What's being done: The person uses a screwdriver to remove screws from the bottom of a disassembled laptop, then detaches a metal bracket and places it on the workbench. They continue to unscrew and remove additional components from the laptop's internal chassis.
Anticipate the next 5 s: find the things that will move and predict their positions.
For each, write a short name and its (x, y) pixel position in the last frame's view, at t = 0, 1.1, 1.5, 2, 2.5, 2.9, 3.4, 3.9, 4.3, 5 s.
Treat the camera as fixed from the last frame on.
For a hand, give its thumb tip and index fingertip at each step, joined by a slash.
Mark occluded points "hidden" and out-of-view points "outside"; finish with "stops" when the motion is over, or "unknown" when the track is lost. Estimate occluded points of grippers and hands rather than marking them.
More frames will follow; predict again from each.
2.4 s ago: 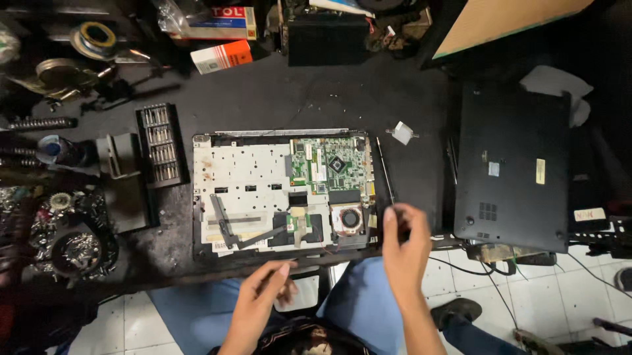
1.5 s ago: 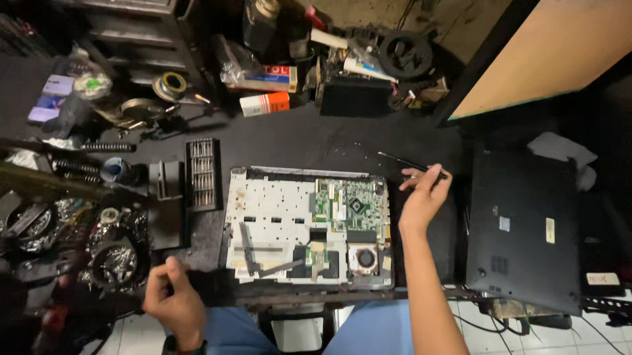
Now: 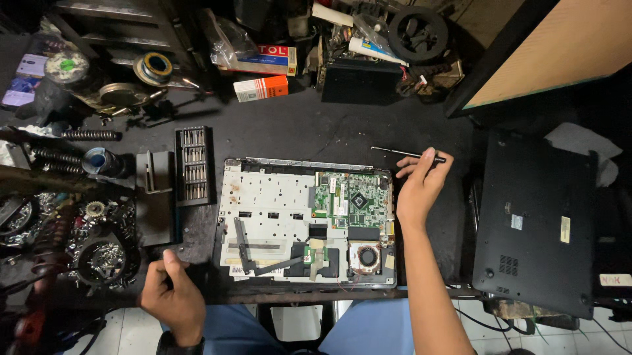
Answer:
black precision screwdriver: (409, 154) (417, 163) (410, 160) (407, 165) (410, 164) (409, 167) (431, 171) (413, 248) (419, 256) (419, 157)
opened laptop chassis with motherboard: (306, 223) (306, 223) (306, 223) (306, 223) (306, 223) (306, 223) (306, 223) (304, 224) (301, 230) (298, 241)
left hand: (166, 255)/(186, 269) (165, 257)/(182, 276) (165, 259)/(182, 277) (166, 260)/(185, 276) (167, 257)/(184, 276) (153, 279)/(177, 283) (281, 252)/(288, 250) (226, 268)/(218, 237) (234, 276)/(214, 246) (200, 299)/(191, 291)
right hand: (430, 153)/(423, 157) (439, 167)/(434, 167) (433, 162)/(427, 165) (430, 161)/(422, 167) (425, 159)/(421, 164) (432, 161)/(426, 167) (443, 172)/(438, 164) (400, 246)/(396, 247) (395, 258)/(392, 259) (377, 172)/(385, 171)

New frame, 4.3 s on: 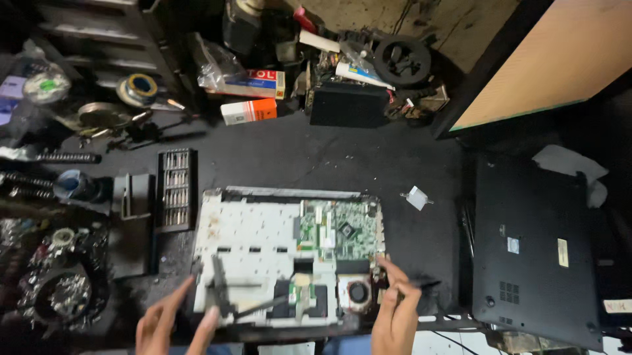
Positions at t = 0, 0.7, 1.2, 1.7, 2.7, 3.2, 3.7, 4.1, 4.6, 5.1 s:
black precision screwdriver: (417, 286) (411, 180) (427, 190) (434, 308) (454, 268) (456, 264) (458, 263) (456, 265) (457, 275) (434, 276)
black angled bracket strips: (225, 306) (225, 306) (225, 306) (225, 306) (201, 352) outside (111, 348) outside hidden hidden
opened laptop chassis with motherboard: (289, 258) (286, 271) (286, 271) (299, 268) (296, 258) stops
left hand: (214, 313)/(193, 278) (175, 340)/(165, 331) (168, 339)/(184, 347) (185, 334)/outside (223, 288)/(199, 301) (185, 299)/(178, 303) (192, 289)/(181, 303) (194, 290)/(179, 306) (204, 328)/(184, 289) (210, 326)/(189, 288)
right hand: (391, 288)/(387, 289) (369, 196)/(377, 195) (388, 199)/(392, 199) (361, 339)/(395, 321) (416, 280)/(415, 291) (425, 271)/(425, 287) (428, 269)/(428, 289) (427, 269)/(427, 289) (431, 276)/(431, 280) (420, 274)/(421, 276)

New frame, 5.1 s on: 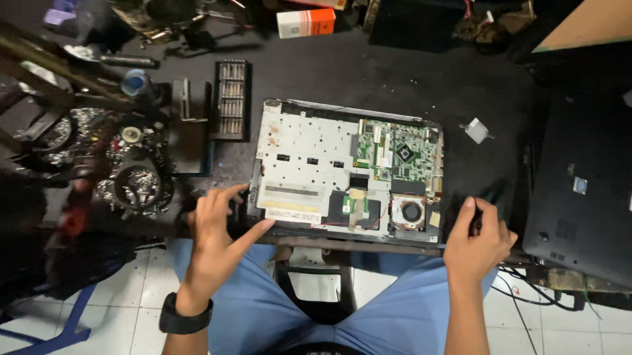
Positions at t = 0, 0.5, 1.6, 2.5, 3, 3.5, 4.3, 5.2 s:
black precision screwdriver: (488, 205) (490, 187) (485, 196) (477, 202) stops
flat black laptop battery: (415, 26) (415, 26) (415, 26) (415, 26) (433, 37) (304, 150) (296, 183) (301, 183)
left hand: (269, 222)/(249, 188) (268, 221)/(249, 186) (289, 229)/(288, 208) (222, 174)/(224, 176) (215, 175)/(219, 180) (226, 182)/(229, 179) (236, 183)/(236, 182) (244, 181)/(247, 183)
right hand: (472, 202)/(472, 205) (469, 205)/(467, 199) (472, 186)/(469, 186) (435, 54)/(448, 25) (402, 37)/(414, 22) (311, 139)/(311, 130) (285, 168)/(286, 154) (287, 178)/(289, 149)

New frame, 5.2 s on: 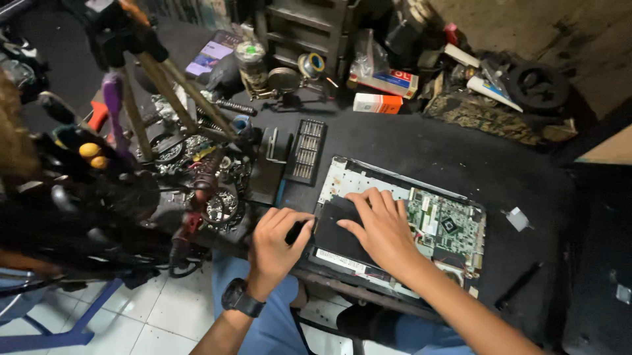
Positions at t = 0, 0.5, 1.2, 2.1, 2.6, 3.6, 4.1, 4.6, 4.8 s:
left hand: (310, 220)/(313, 221) (322, 226)/(313, 220) (397, 222)/(403, 210) (400, 217)/(397, 223) (402, 225)/(398, 223) (404, 222)/(398, 228) (402, 243)/(404, 228) stops
right hand: (343, 224)/(348, 200) (440, 233)/(437, 226) (413, 234)/(415, 239) (411, 237)/(419, 230) (411, 234)/(418, 232) (419, 231)/(421, 227) stops

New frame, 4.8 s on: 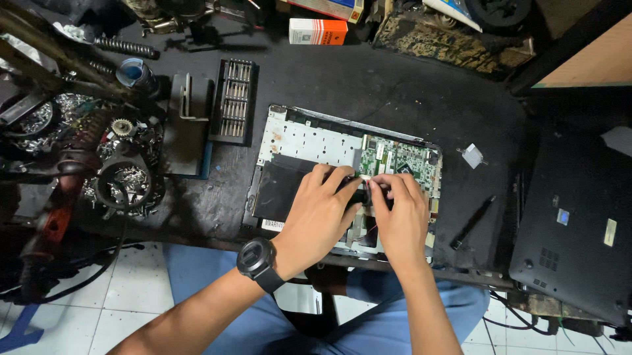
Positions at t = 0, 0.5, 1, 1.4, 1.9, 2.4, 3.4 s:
left hand: (357, 204)/(359, 183) (356, 180)/(354, 176) (360, 179)/(358, 180) (349, 176)/(355, 179) (356, 178)/(358, 177) (195, 188)/(214, 188) (200, 191)/(211, 209)
right hand: (373, 183)/(376, 183) (378, 187)/(377, 181) (383, 187)/(377, 178) (383, 186)/(377, 178) (381, 184)/(378, 178) (502, 232)/(499, 225) (492, 226)/(487, 222)

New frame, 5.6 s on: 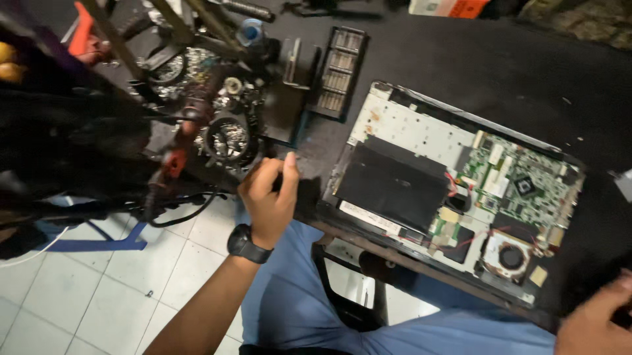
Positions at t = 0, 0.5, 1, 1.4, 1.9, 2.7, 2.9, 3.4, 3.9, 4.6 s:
black precision screwdriver: (612, 267) (612, 267) (612, 267) (612, 267) (623, 264) (572, 226) (572, 226) hidden hidden hidden
small square silver heatsink: (625, 184) (625, 184) (625, 184) (625, 184) (625, 184) outside outside (531, 186) stops

